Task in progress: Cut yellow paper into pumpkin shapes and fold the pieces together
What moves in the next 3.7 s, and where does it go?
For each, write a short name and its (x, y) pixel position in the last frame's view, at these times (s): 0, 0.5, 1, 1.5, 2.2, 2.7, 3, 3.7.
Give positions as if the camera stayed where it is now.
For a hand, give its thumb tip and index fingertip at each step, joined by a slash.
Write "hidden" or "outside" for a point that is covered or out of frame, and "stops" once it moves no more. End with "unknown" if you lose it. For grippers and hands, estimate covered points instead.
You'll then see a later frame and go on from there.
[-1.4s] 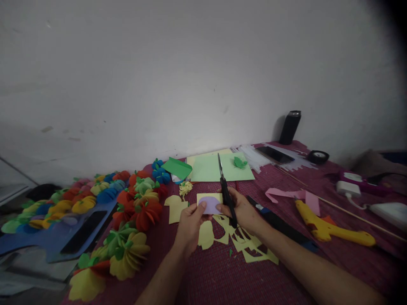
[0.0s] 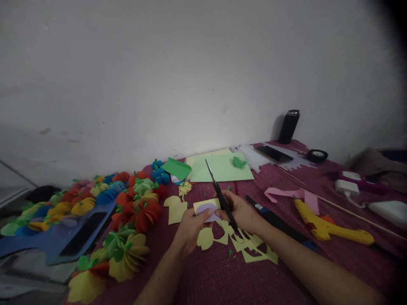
black-handled scissors: (220, 196) (222, 189) (208, 216) (208, 216) (208, 215) (210, 214) (214, 213) (217, 212)
purple paper template: (208, 212) (197, 205) (178, 200) (180, 201) (180, 201) (179, 202) (179, 201) (186, 203)
yellow paper piece, rounded by cutting: (207, 203) (195, 198) (175, 193) (177, 194) (176, 194) (175, 194) (176, 194) (182, 196)
left hand: (212, 210)/(214, 209) (202, 203)/(201, 201) (179, 198)/(178, 194) (181, 198)/(183, 194) (181, 198)/(183, 194) (181, 198)/(182, 194) (180, 198)/(181, 194) (188, 200)/(189, 197)
right hand: (218, 215)/(215, 199) (216, 205)/(218, 196) (210, 230)/(202, 219) (210, 231)/(203, 219) (208, 229)/(203, 224) (210, 229)/(205, 219) (214, 226)/(211, 225) (219, 224)/(210, 216)

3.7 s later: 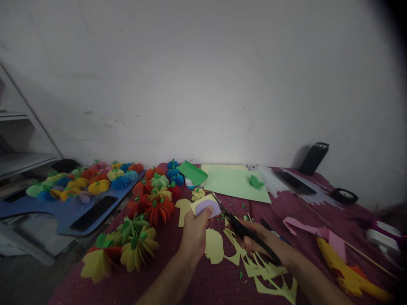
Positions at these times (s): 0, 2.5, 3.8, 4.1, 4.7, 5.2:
black-handled scissors: (239, 227) (261, 236) (259, 236) (260, 237) (266, 240) (264, 239)
purple paper template: (207, 208) (224, 225) (226, 230) (227, 232) (229, 238) (223, 231)
yellow paper piece, rounded by cutting: (205, 201) (220, 216) (222, 220) (223, 221) (225, 225) (219, 219)
left hand: (211, 206)/(211, 204) (228, 229)/(231, 229) (230, 233)/(233, 233) (231, 236)/(233, 234) (232, 243)/(235, 242) (225, 235)/(229, 235)
right hand: (242, 240)/(229, 229) (280, 261)/(257, 246) (279, 257)/(257, 248) (279, 258)/(258, 246) (284, 265)/(264, 254) (286, 264)/(263, 246)

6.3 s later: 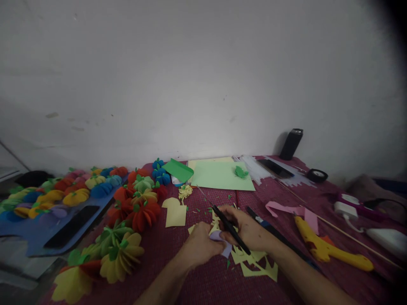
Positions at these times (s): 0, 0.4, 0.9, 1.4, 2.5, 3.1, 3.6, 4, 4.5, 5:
black-handled scissors: (224, 220) (230, 207) (235, 205) (236, 202) (222, 224) (222, 223) (222, 222) (227, 222) (236, 225) (241, 229)
purple paper template: (220, 241) (217, 224) (215, 222) (204, 219) (198, 217) (199, 217) (198, 218) (199, 219) (203, 224) (207, 227)
yellow paper piece, rounded by cutting: (216, 230) (215, 218) (213, 212) (203, 208) (194, 207) (195, 207) (195, 207) (196, 207) (201, 213) (205, 215)
left hand: (223, 246)/(219, 248) (226, 233)/(225, 228) (218, 216)/(219, 212) (206, 209)/(206, 208) (199, 207)/(199, 206) (200, 207)/(200, 207) (200, 207)/(200, 207) (201, 209)/(201, 209) (207, 215)/(205, 216) (212, 219)/(210, 222)
right hand: (225, 238)/(216, 219) (225, 226)/(224, 208) (218, 220)/(227, 203) (234, 220)/(226, 206) (229, 238)/(219, 234) (228, 236)/(222, 237) (229, 234)/(225, 237) (233, 233)/(228, 236) (244, 236)/(234, 235) (252, 244)/(235, 236)

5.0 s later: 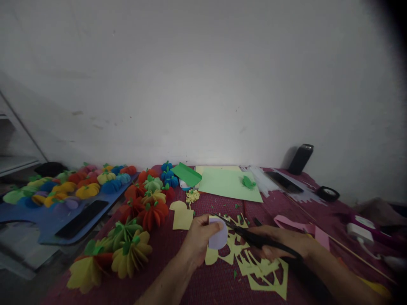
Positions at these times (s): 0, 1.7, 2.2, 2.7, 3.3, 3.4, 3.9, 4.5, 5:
black-handled scissors: (252, 238) hidden (252, 206) (230, 210) (235, 212) (235, 211) (236, 219) (238, 214) (238, 214)
purple paper template: (218, 233) (221, 241) (214, 224) (195, 212) (212, 227) (207, 224) (201, 225) (200, 220) (206, 223)
yellow paper piece, rounded by cutting: (216, 220) hidden hidden hidden hidden hidden (203, 213) (200, 209) (207, 212)
thin yellow paper offcut: hidden hidden (229, 229) (229, 229) (229, 229) (229, 229) (229, 229) (215, 230) (228, 207)
left hand: (223, 225)/(220, 227) (228, 232)/(226, 235) (217, 215)/(217, 215) (198, 204)/(198, 202) (210, 214)/(206, 218) (206, 211)/(203, 215) (199, 214)/(202, 209) (197, 211)/(199, 205) (203, 213)/(204, 209)

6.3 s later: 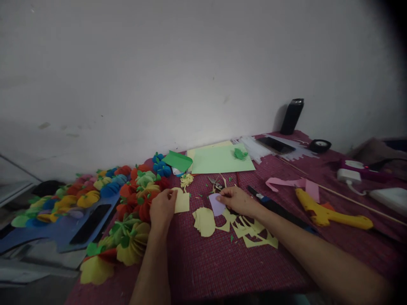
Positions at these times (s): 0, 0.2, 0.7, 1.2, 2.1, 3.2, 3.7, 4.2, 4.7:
purple paper template: (217, 204) (217, 204) (216, 208) (216, 195) (215, 199) stops
yellow paper rectangle: (182, 203) (182, 203) (185, 201) (181, 181) (215, 189) (215, 190) (215, 190) (215, 189) (218, 192)
left hand: (180, 192)/(179, 197) (178, 197)/(175, 195) (187, 207)/(183, 204) (178, 186)/(178, 185) (210, 198)/(216, 200) (212, 199)/(216, 204) (212, 200)/(215, 207) (210, 196)/(215, 202) (217, 201)/(215, 204)
right hand: (218, 198)/(222, 205) (219, 198)/(223, 204) (218, 201)/(220, 207) (218, 191)/(221, 198) (218, 195)/(218, 200) (217, 195)/(219, 201) (217, 196)/(219, 198) (215, 200)/(216, 188) (218, 202)/(218, 190)

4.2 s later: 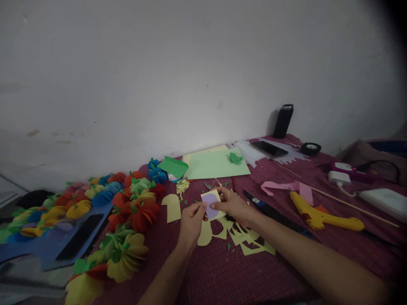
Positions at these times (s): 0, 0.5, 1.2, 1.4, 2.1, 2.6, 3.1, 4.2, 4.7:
black-handled scissors: (212, 187) (212, 187) (212, 187) (212, 187) (212, 187) (212, 187) (223, 202) (216, 189) hidden
purple paper template: (211, 206) (212, 209) (215, 213) (216, 215) (215, 213) (205, 201) (181, 190) (166, 191) (166, 192)
yellow paper rectangle: (211, 196) (213, 199) (215, 205) (217, 207) (215, 204) (205, 194) (179, 186) (164, 187) (164, 188)
left hand: (206, 203)/(211, 209) (213, 208)/(211, 211) (213, 211)/(210, 221) (215, 217)/(214, 225) (213, 212)/(212, 225) (204, 202)/(204, 213) (181, 195)/(185, 198) (165, 194)/(173, 195) (164, 195)/(173, 195)
right hand: (211, 206)/(212, 194) (214, 209)/(213, 196) (216, 214)/(214, 200) (219, 218)/(215, 203) (218, 218)/(214, 205) (216, 202)/(215, 193) (230, 211)/(226, 200) (224, 208)/(216, 185) unknown

